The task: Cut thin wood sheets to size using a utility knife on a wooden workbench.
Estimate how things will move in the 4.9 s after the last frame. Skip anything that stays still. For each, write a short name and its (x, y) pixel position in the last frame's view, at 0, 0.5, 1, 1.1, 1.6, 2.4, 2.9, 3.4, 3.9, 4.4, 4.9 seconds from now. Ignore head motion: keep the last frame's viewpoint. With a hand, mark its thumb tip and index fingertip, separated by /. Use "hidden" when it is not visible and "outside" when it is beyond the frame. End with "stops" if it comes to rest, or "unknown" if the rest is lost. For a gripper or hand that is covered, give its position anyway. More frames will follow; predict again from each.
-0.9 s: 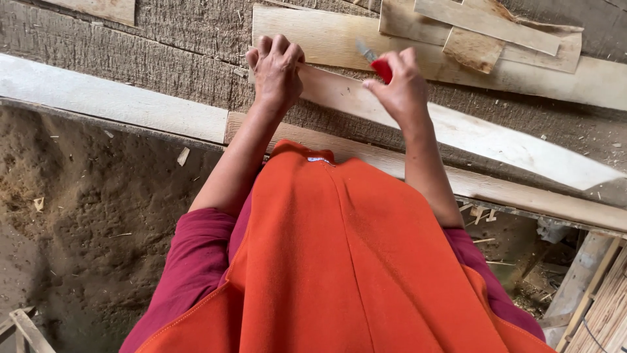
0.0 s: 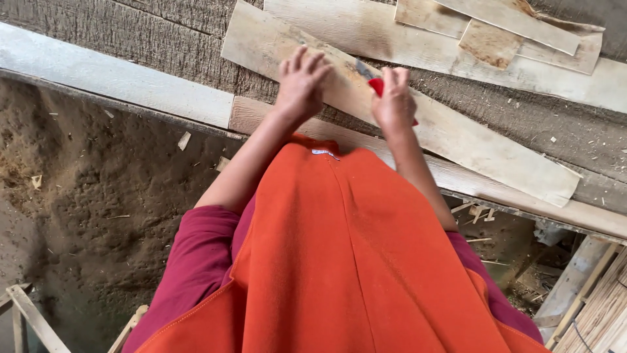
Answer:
red utility knife: (376, 85) (379, 57) (387, 57) (387, 53) (410, 45) (389, 89) (384, 101) (403, 82) (404, 74) (408, 76) (439, 46)
long stained wood veneer sheet: (397, 110) (394, 104) (393, 104) (392, 105) (392, 106) (391, 66) stops
left hand: (314, 86)/(331, 66) (336, 103)/(357, 50) (341, 58)/(337, 62) (342, 58)/(339, 55) (369, 78)/(361, 68) (367, 72)/(373, 36) (372, 83)/(377, 49) (368, 85)/(384, 54) (368, 84)/(384, 55) (352, 85)/(386, 54) (360, 89)/(388, 50)
right hand: (375, 95)/(382, 76) (371, 72)/(379, 66) (384, 66)/(385, 58) (390, 62)/(391, 53) (412, 53)/(414, 46) (388, 91)/(410, 66) (384, 107)/(408, 74) (398, 88)/(405, 84) (401, 78)/(405, 77) (408, 82)/(412, 76) (433, 54)/(436, 51)

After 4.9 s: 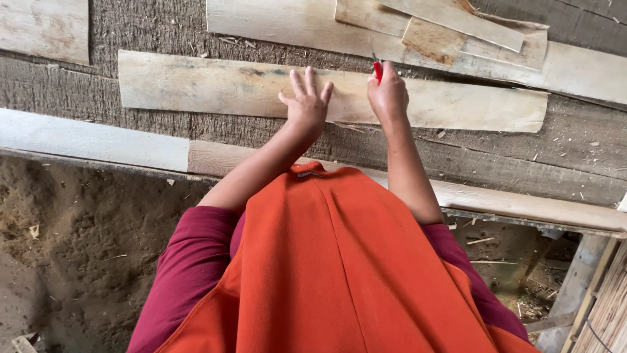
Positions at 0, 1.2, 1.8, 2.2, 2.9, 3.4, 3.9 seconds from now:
red utility knife: (378, 72) outside (353, 111) (338, 128) (296, 142) (294, 144) (294, 147)
narrow wooden strip: (453, 19) hidden (344, 100) (341, 100) (296, 118) stops
left hand: (308, 121)/(330, 82) (340, 107)/(331, 66) (311, 103)/(323, 75) (289, 108)/(313, 59) (277, 95)/(287, 77) (290, 111)/(292, 85) (287, 120)/(296, 88)
right hand: (374, 79)/(377, 76) (412, 3)/outside (342, 121)/(359, 105) (335, 128)/(351, 114) (289, 143)/(304, 119) (284, 146)/(302, 121) (280, 148)/(301, 122)

